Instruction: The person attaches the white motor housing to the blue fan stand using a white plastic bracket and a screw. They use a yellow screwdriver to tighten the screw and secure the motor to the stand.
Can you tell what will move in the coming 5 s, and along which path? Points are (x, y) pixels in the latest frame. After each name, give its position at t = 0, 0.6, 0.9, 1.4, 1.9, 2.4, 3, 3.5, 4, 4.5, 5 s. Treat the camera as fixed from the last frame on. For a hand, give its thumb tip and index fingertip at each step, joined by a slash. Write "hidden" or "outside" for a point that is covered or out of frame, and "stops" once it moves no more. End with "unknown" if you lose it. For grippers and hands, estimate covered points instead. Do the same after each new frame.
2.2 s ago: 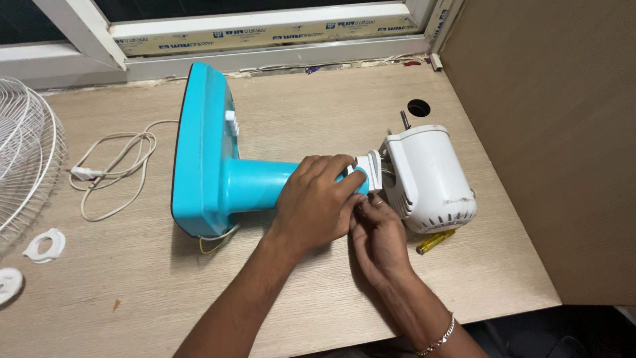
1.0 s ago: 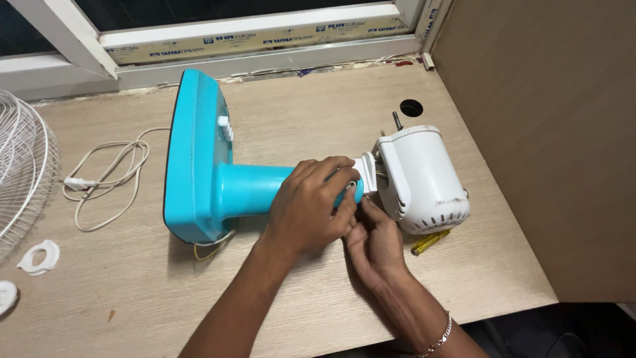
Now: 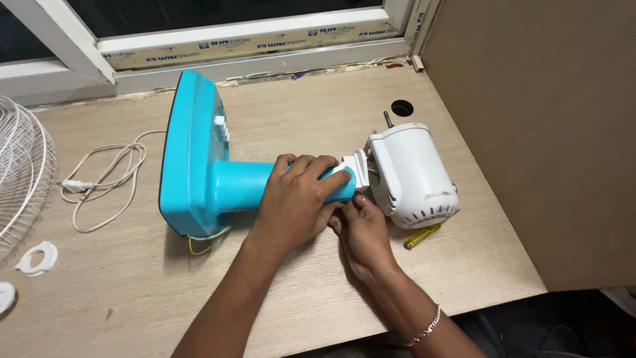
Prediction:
left hand: (336, 206)/(346, 178) (339, 208)/(348, 180) (340, 210)/(349, 180) (343, 210)/(349, 180) (341, 205)/(348, 181) (342, 207)/(348, 184) (343, 204)/(349, 179) (346, 206)/(357, 159) (345, 198)/(350, 154) (343, 196)/(355, 162) (342, 196)/(352, 176)
right hand: (343, 198)/(335, 195) (340, 202)/(339, 195) (340, 200)/(341, 188) (337, 208)/(334, 197) (355, 202)/(349, 188) (345, 204)/(343, 183) (342, 207)/(340, 187) (343, 206)/(338, 195) (351, 203)/(342, 190) (356, 195)/(342, 185) (351, 203)/(340, 190)

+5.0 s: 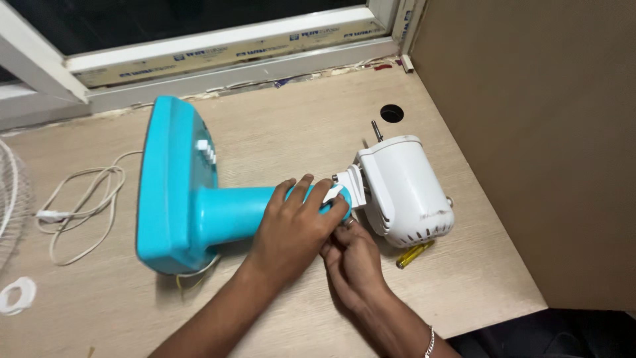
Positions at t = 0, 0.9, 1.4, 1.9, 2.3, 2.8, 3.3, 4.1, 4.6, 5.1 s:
blue fan stand: (198, 206) (200, 213) (202, 212) (198, 218) (169, 230) (138, 243) (154, 232) (161, 247) (162, 243) (160, 241)
white motor housing: (405, 191) (405, 191) (405, 191) (402, 192) (422, 199) (416, 211) (384, 195) (370, 193) (334, 184) (334, 184)
small metal screw: (348, 223) (348, 257) hidden hidden hidden (490, 116) (391, 108) (395, 112) (356, 171) (317, 230)
left hand: (327, 221)/(337, 200) (327, 223)/(341, 204) (324, 219)/(340, 201) (325, 223)/(336, 206) (325, 241)/(325, 207) (318, 259)/(323, 218) (314, 220)/(306, 219) (316, 227)/(300, 226) (310, 220)/(310, 219) (315, 211)/(313, 217)
right hand: (339, 224)/(328, 210) (354, 274)/(352, 290) (449, 231)/(473, 227) (385, 242)/(452, 204) (402, 231)/(482, 189) (396, 187)/(483, 131) (352, 155)/(389, 132) (337, 148)/(397, 138) (352, 208)/(351, 206) (324, 244)/(325, 230)

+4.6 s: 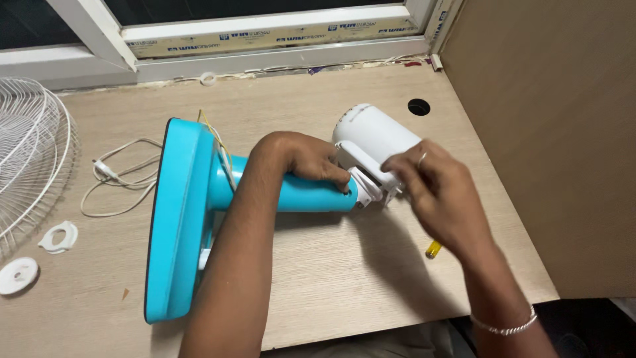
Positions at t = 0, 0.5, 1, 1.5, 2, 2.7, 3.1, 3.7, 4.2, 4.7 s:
blue fan stand: (212, 194) (209, 193) (215, 194) (212, 192) (206, 190) (200, 197) (191, 201) (193, 198) (193, 202) (187, 208)
white motor housing: (379, 145) (379, 145) (379, 145) (379, 145) (379, 145) (391, 163) (374, 188) stops
yellow screwdriver: (434, 249) (434, 249) (434, 249) (434, 249) (434, 249) (434, 249) (434, 249) (435, 238) (442, 147) (336, 143)
small metal screw: (394, 144) (353, 195) (349, 192) (348, 191) hidden hidden hidden (333, 183) stops
left hand: (347, 186)/(344, 189) (351, 179)/(346, 188) (355, 178)/(344, 186) (353, 177)/(349, 188) (350, 191)/(341, 190) (344, 190)/(325, 195) (337, 184)/(316, 188) (342, 171)/(324, 186) (342, 175)/(323, 183) (337, 174)/(320, 182)
right hand: (395, 169)/(392, 169) (363, 203)/(367, 188) (353, 200)/(361, 168) (355, 208)/(358, 179) (365, 216)/(374, 177) (419, 211)/(416, 212) (412, 232)/(423, 232) (430, 252)/(427, 236) (452, 152)/(457, 119) (351, 146)/(347, 119)

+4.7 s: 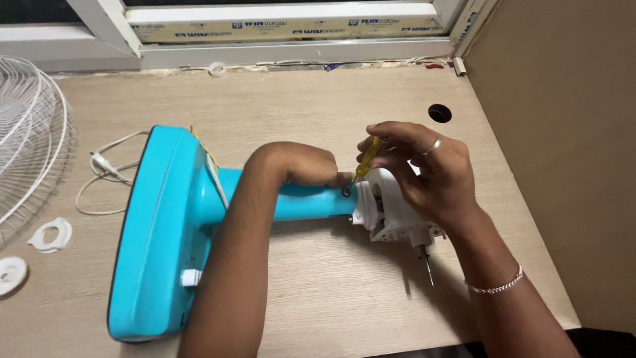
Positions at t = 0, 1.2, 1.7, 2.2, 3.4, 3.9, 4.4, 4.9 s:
blue fan stand: (191, 209) (200, 204) stops
yellow screwdriver: (368, 160) (326, 193) (307, 204) (338, 185) (329, 197) (330, 197) (334, 187) (341, 188)
right hand: (373, 155)/(372, 126) (359, 172)/(362, 152) (358, 178)/(355, 154) (354, 170)/(364, 142) (354, 170)/(359, 147) (365, 175)/(355, 149) (355, 170)/(357, 137) (352, 177)/(354, 144)

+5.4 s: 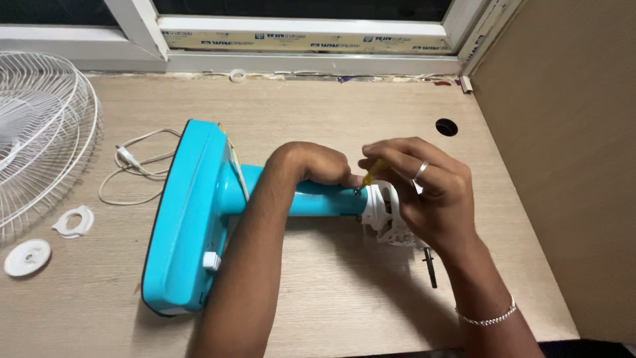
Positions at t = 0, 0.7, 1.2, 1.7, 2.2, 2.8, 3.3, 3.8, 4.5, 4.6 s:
yellow screwdriver: (374, 172) (373, 172) (373, 169) (375, 173) (375, 173) (388, 170) (385, 179) (383, 175) stops
right hand: (374, 173)/(365, 154) (364, 169)/(361, 146) (367, 172)/(366, 144) (373, 168)/(378, 148) (386, 167)/(381, 147) (380, 168)/(386, 137) (388, 173)/(383, 150) (369, 174)/(378, 151) (375, 168)/(377, 143) (382, 168)/(376, 142)

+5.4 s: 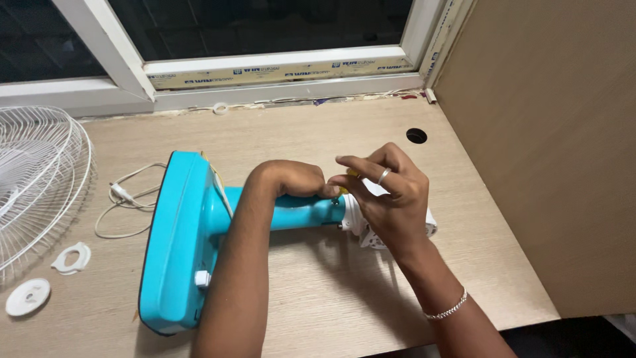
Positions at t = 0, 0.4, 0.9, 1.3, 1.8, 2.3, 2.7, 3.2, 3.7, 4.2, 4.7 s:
yellow screwdriver: (346, 183) (346, 180) (343, 188) (347, 184) (345, 184) (345, 188) (344, 188) (342, 187) (425, 154) (457, 196) (450, 208)
left hand: (340, 194)/(322, 204) (340, 194)/(326, 201) (340, 193)/(324, 201) (341, 195)/(322, 204) (338, 194)/(323, 202) (342, 192)/(321, 208) (338, 194)/(323, 204) (336, 193)/(325, 203) (339, 192)/(321, 206) (340, 181)/(324, 198) (337, 198)/(330, 197)
right hand: (341, 179)/(340, 153) (338, 182)/(337, 158) (341, 179)/(335, 162) (341, 183)/(338, 157) (342, 179)/(333, 157) (355, 175)/(336, 153) (349, 182)/(334, 158) (344, 177)/(332, 158) (443, 157)/(450, 149) (471, 203)/(484, 207) (461, 217)/(474, 214)

